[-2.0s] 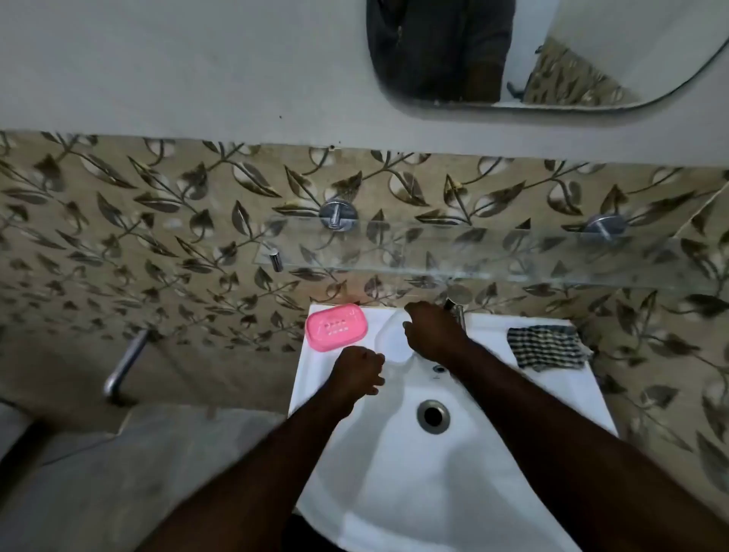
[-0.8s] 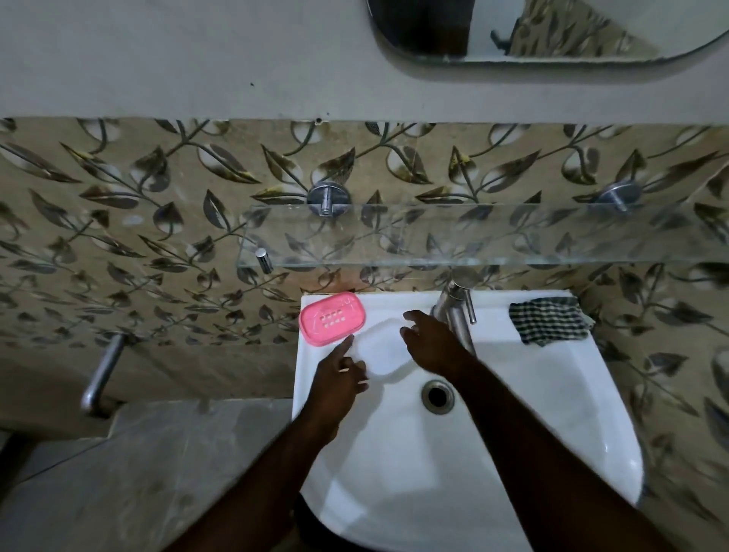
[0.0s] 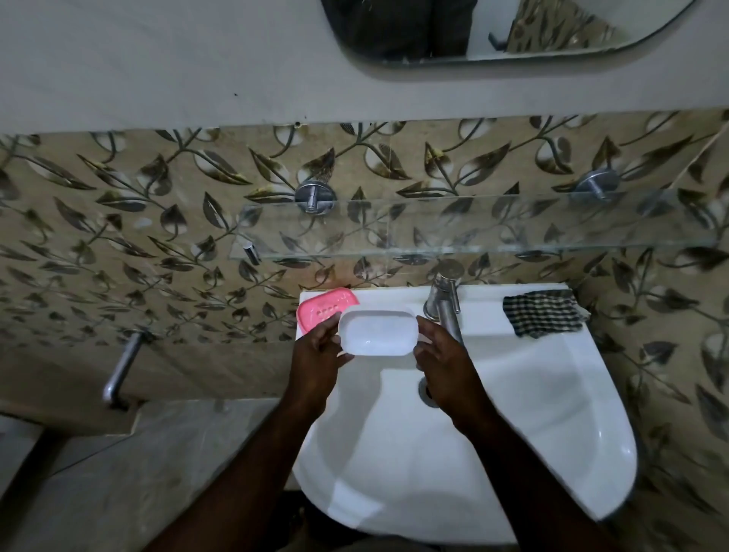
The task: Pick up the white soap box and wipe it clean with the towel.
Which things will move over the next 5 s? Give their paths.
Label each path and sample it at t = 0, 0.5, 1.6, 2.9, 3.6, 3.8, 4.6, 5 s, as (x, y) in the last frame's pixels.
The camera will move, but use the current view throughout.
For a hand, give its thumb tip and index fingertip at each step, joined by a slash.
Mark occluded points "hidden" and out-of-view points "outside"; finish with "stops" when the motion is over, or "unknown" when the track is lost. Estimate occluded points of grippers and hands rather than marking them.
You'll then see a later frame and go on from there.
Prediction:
white soap box: (378, 333) (394, 291) (425, 299) (421, 345) (433, 348) (429, 338) (426, 333) (426, 343)
checkered towel: (544, 313) (544, 313) (544, 313) (544, 313) (544, 313) (541, 308) (529, 315) (467, 401)
left hand: (337, 340)/(342, 317) (348, 303)/(343, 275) (406, 316)/(366, 294) (366, 341)/(326, 293) (416, 303)/(462, 330) (415, 299)/(450, 316) (428, 302)/(442, 303) (428, 306)/(445, 310)
right hand: (420, 348)/(415, 319) (440, 312)/(444, 296) (460, 314)/(479, 288) (452, 332)/(452, 316) (488, 301)/(479, 301) (535, 314)/(530, 314) (566, 289)/(557, 283) (487, 365)/(454, 346)

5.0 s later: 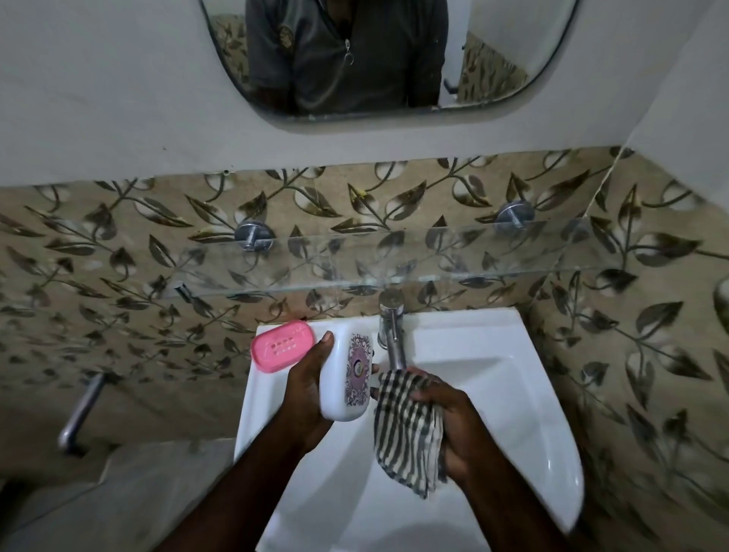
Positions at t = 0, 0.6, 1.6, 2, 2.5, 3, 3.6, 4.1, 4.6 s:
white soap box: (346, 373) (327, 391) (268, 363) (247, 366) (227, 366) (261, 364) (279, 372) (266, 371) (278, 372)
checkered towel: (408, 430) (386, 427) (258, 344) (226, 392) (239, 357) (264, 351) (280, 356) (252, 381) (264, 380)
left hand: (342, 336)/(370, 340) (324, 359)/(348, 370) (249, 325)/(284, 332) (215, 310)/(272, 342) (192, 307)/(269, 318) (276, 400)/(298, 338) (283, 415)/(305, 336) (284, 406)/(300, 344) (295, 410)/(313, 342)
right hand: (410, 393)/(387, 374) (383, 403)/(371, 400) (289, 353)/(273, 293) (279, 416)/(237, 352) (284, 384)/(247, 327) (294, 369)/(272, 318) (321, 371)/(287, 322) (298, 383)/(262, 353) (299, 379)/(271, 343)

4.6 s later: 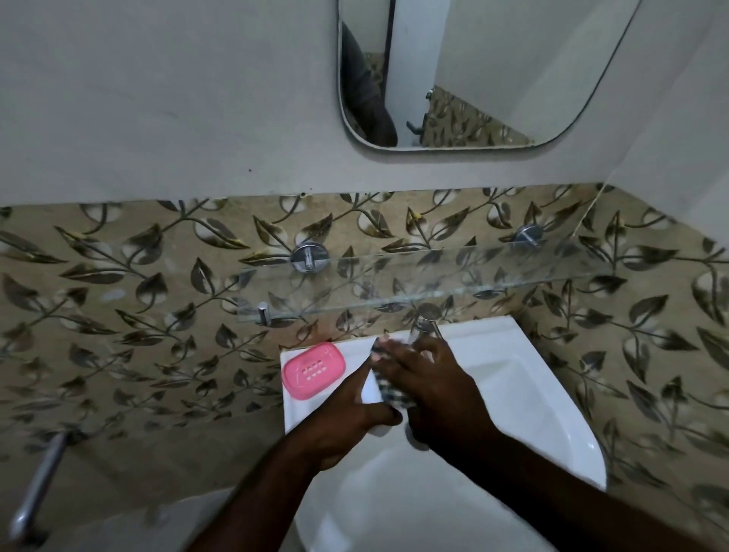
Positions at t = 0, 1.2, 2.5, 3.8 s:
white soap box: (375, 385) (376, 399) (377, 408) (380, 370)
checkered towel: (394, 388) (396, 403) (401, 396) (437, 387)
left hand: (404, 418)/(404, 351) (402, 435)/(410, 367) (384, 445)/(394, 375) (386, 434)/(365, 352)
right hand: (410, 386)/(372, 355) (410, 403)/(374, 379) (424, 405)/(379, 363) (414, 351)/(400, 339)

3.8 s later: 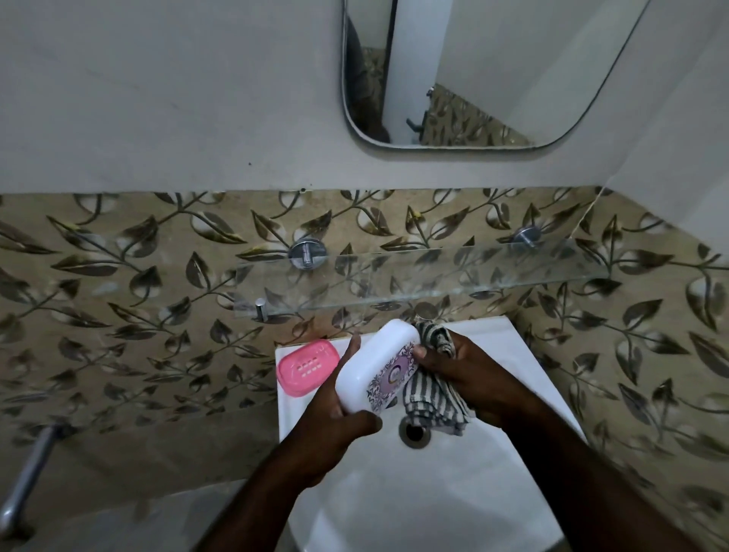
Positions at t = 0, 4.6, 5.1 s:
white soap box: (378, 369) (396, 354) (400, 355)
checkered towel: (434, 387) hidden (434, 371)
left hand: (383, 432)/(362, 349) (380, 337)/(379, 330) (396, 330)/(408, 339)

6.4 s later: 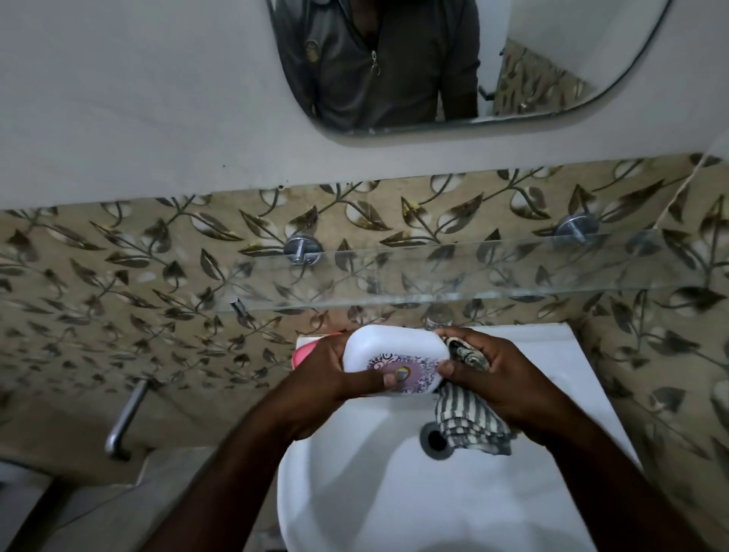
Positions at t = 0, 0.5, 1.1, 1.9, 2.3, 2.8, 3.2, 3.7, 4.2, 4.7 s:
white soap box: (395, 361) (388, 355) (365, 370) (385, 376) (382, 374) (379, 353) (386, 382) (374, 356) (373, 360) (378, 366)
checkered towel: (469, 404) (462, 391) (383, 376) (414, 372) (410, 370) (441, 383) (459, 391) (421, 396) (417, 417) (463, 397)
left hand: (400, 379)/(404, 343) (394, 388)/(393, 315) (388, 385)/(400, 363) (390, 394)/(408, 348) (392, 389)/(391, 336) (396, 379)/(397, 333) (334, 333)/(407, 347) (401, 369)/(396, 349) (403, 377)/(396, 356) (342, 338)/(393, 342)
right hand: (438, 365)/(429, 335) (430, 356)/(420, 321) (403, 384)/(371, 344) (426, 372)/(400, 324) (421, 370)/(395, 326) (417, 345)/(408, 318) (412, 358)/(403, 331) (419, 370)/(404, 349) (404, 385)/(391, 365) (458, 358)/(450, 337)

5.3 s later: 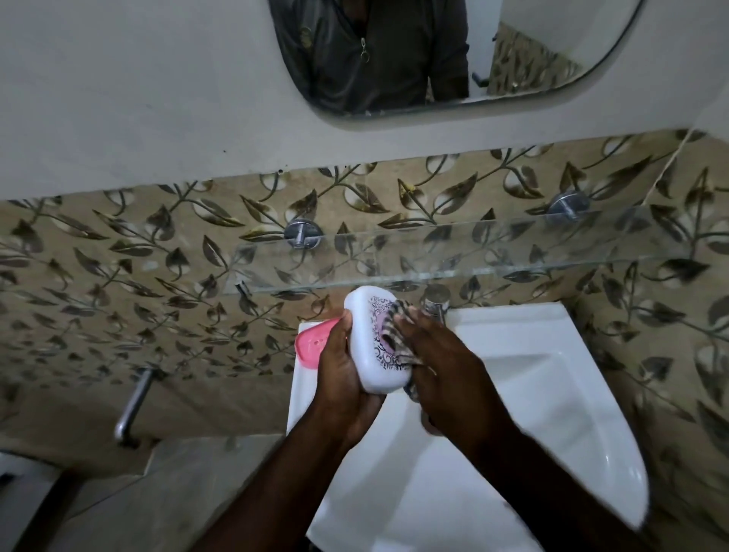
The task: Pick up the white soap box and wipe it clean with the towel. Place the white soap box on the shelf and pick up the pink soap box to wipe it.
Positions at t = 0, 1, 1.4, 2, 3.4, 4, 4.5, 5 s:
white soap box: (377, 339) (373, 337) (365, 342) (369, 348) (408, 346) (530, 233) (524, 235) (514, 237)
checkered towel: (401, 339) (371, 378) (367, 390) (377, 379) (436, 381) (511, 340) (523, 350) (418, 370)
left hand: (355, 315)/(396, 315) (354, 315)/(388, 321) (344, 314)/(378, 318) (346, 327)/(385, 332) (403, 322)/(438, 330) (550, 251)/(533, 188) (544, 228)/(532, 191) (406, 338)/(425, 351)
right hand: (427, 367)/(398, 322) (403, 399)/(363, 369) (404, 413)/(360, 378) (416, 399)/(371, 358) (430, 360)/(412, 326) (533, 298)/(515, 284) (528, 318)/(522, 301) (427, 344)/(416, 332)

